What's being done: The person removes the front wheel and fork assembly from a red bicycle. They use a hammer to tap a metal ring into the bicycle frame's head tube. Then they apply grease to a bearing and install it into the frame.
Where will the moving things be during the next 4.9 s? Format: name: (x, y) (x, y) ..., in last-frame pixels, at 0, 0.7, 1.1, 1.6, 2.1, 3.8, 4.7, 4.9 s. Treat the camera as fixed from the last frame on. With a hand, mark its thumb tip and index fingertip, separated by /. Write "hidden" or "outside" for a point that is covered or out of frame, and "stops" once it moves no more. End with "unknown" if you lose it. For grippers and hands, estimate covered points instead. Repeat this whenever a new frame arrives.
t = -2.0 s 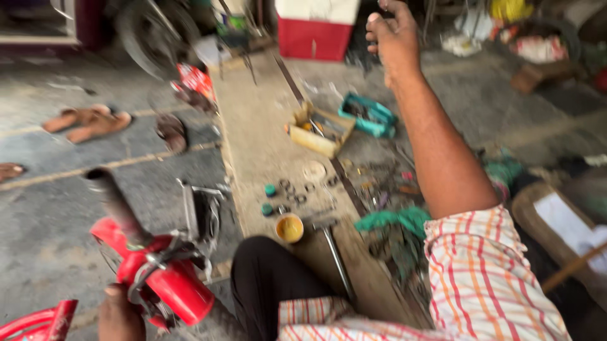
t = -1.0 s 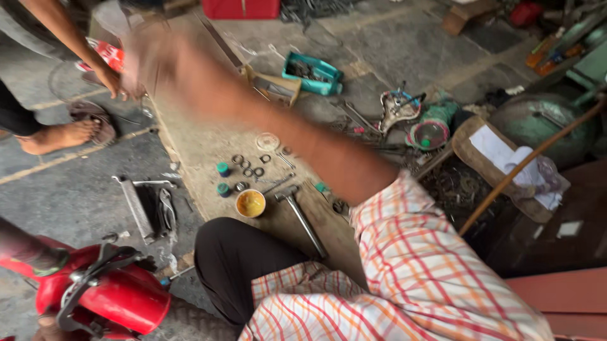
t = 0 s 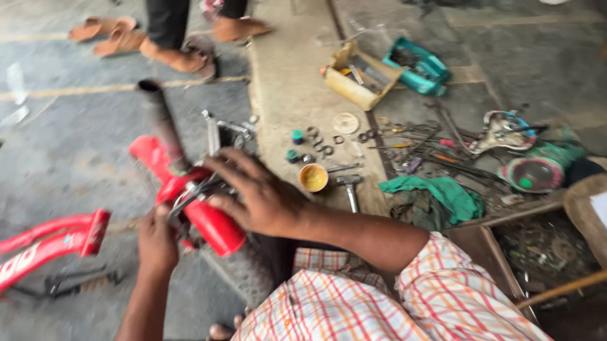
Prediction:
red bicycle fork with front wheel and mudguard: (192, 194) (189, 193) (179, 201) (169, 214) (163, 216) (122, 215) (158, 208) (145, 203)
left hand: (164, 207)/(177, 216) (168, 204)/(187, 210) (153, 214)/(175, 220) (144, 226)/(168, 232) (143, 232)/(166, 232) (84, 245)/(111, 233) (119, 227)/(146, 239) (105, 223)/(138, 235)
right hand: (214, 200)/(210, 158) (175, 229)/(184, 164) (155, 203)/(166, 168) (144, 267)/(149, 204) (127, 280)/(123, 222) unknown

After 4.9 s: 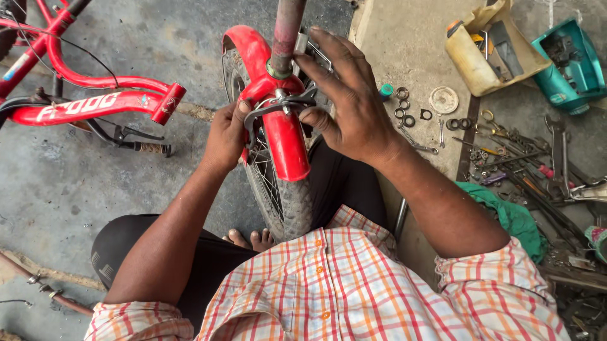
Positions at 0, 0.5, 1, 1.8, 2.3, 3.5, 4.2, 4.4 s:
red bicycle fork with front wheel and mudguard: (273, 99) (265, 103) (266, 99) (261, 90) (260, 80) (321, 92) (302, 96) (302, 94)
left hand: (245, 102)/(254, 123) (234, 105)/(245, 126) (235, 100)/(246, 122) (230, 91)/(245, 115) (224, 91)/(232, 105) (293, 92)/(292, 110) (285, 99)/(287, 113) (284, 99)/(288, 114)
right hand: (304, 118)/(306, 54) (278, 120)/(299, 59) (272, 136)/(269, 69) (267, 128)/(259, 60) (465, 109)/(473, 96) (443, 94)/(446, 69) (391, 46)/(338, 20) (401, 36)/(341, 15)

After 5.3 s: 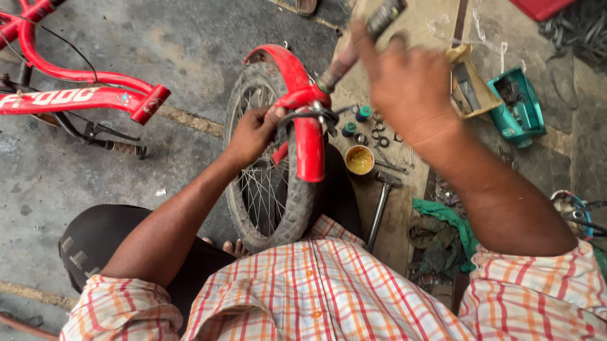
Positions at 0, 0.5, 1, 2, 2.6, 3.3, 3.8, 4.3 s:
red bicycle fork with front wheel and mudguard: (300, 106) (300, 119) (301, 119) (294, 121) (287, 120) (279, 121) (281, 117) (280, 114)
left hand: (283, 112)/(281, 128) (286, 122)/(285, 130) (273, 109)/(275, 137) (260, 96)/(276, 127) (253, 93)/(264, 127) (248, 101)/(265, 133) (245, 91)/(265, 118) (259, 82)/(282, 99)
right hand: (384, 59)/(363, 33) (360, 115)/(341, 75) (385, 108)/(358, 92) (414, 62)/(400, 38) (356, 114)/(332, 68) (328, 106)/(322, 81) (334, 67)/(310, 78) (322, 28)/(300, 67)

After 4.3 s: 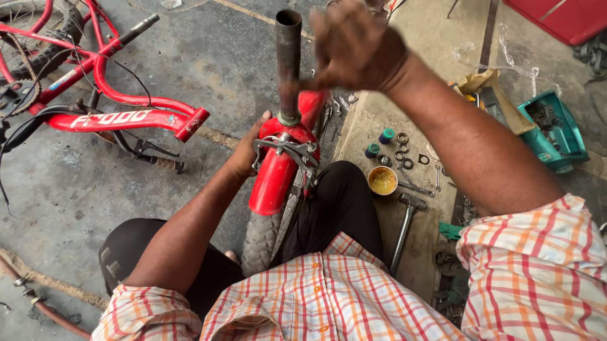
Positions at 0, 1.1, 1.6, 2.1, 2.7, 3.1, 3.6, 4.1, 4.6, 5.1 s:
red bicycle fork with front wheel and mudguard: (283, 142) (280, 149) (278, 154) (280, 160) (265, 157) (274, 153) (293, 158) (308, 158) stops
left hand: (263, 112)/(286, 128) (260, 122)/(278, 129) (260, 128)/(278, 137) (255, 130)/(270, 145) (247, 141)/(245, 151) (253, 133)/(255, 149) (276, 136)/(274, 150) (294, 139)/(289, 156) (294, 157)/(296, 154) (298, 138)/(291, 158)
right hand: (311, 66)/(284, 103) (309, 112)/(272, 79) (269, 135)/(276, 30) (301, 158)/(281, 77) (379, 212)/(370, 184) (343, 187)/(386, 132) (376, 201)/(399, 172) (387, 200)/(393, 188) (379, 191)/(380, 192) (376, 184)/(377, 171)

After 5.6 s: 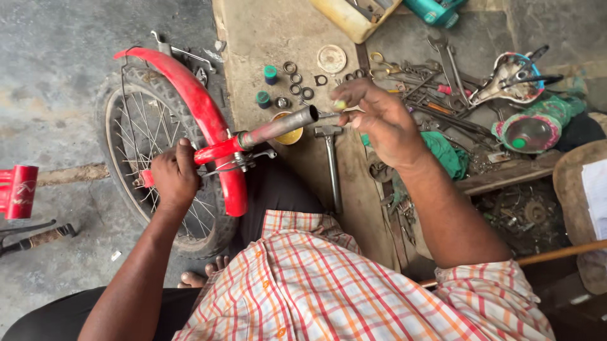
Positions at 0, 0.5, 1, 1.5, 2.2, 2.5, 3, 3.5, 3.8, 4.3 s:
red bicycle fork with front wheel and mudguard: (218, 152) (204, 159) (209, 153) (205, 154) (197, 156) (201, 155) (205, 156) (203, 155) (204, 156) (211, 158)
left hand: (181, 139)/(189, 163) (171, 149)/(184, 169) (173, 144)/(181, 165) (167, 144)/(176, 166) (158, 144)/(172, 168) (164, 143)/(177, 166) (169, 144)/(182, 166) (167, 144)/(180, 165) (169, 147)/(181, 166) (175, 148)/(185, 168)
right hand: (357, 122)/(343, 103) (322, 147)/(295, 123) (361, 128)/(331, 109) (324, 153)/(292, 125) (312, 140)/(285, 124) (303, 147)/(284, 131) (296, 149)/(312, 85) (296, 171)/(302, 115) (309, 172)/(302, 127) (302, 172)/(314, 126)

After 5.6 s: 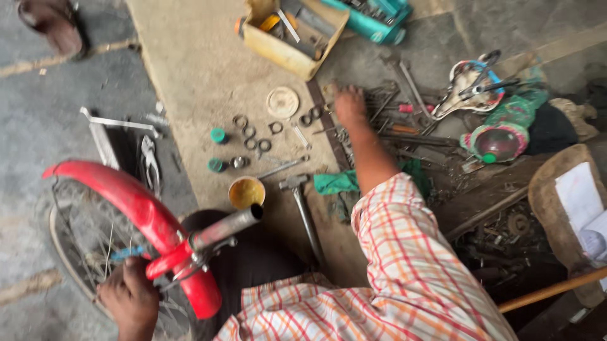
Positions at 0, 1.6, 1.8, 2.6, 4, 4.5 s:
red bicycle fork with front wheel and mudguard: (173, 260) (185, 256) (173, 267) (162, 313) hidden hidden
green rag: (341, 182) (341, 182) (341, 182) (384, 208) (340, 179) (340, 179)
left hand: (128, 260)/(147, 265) (158, 259)/(158, 259) (136, 273)/(146, 284) (149, 334)/(145, 331) unknown

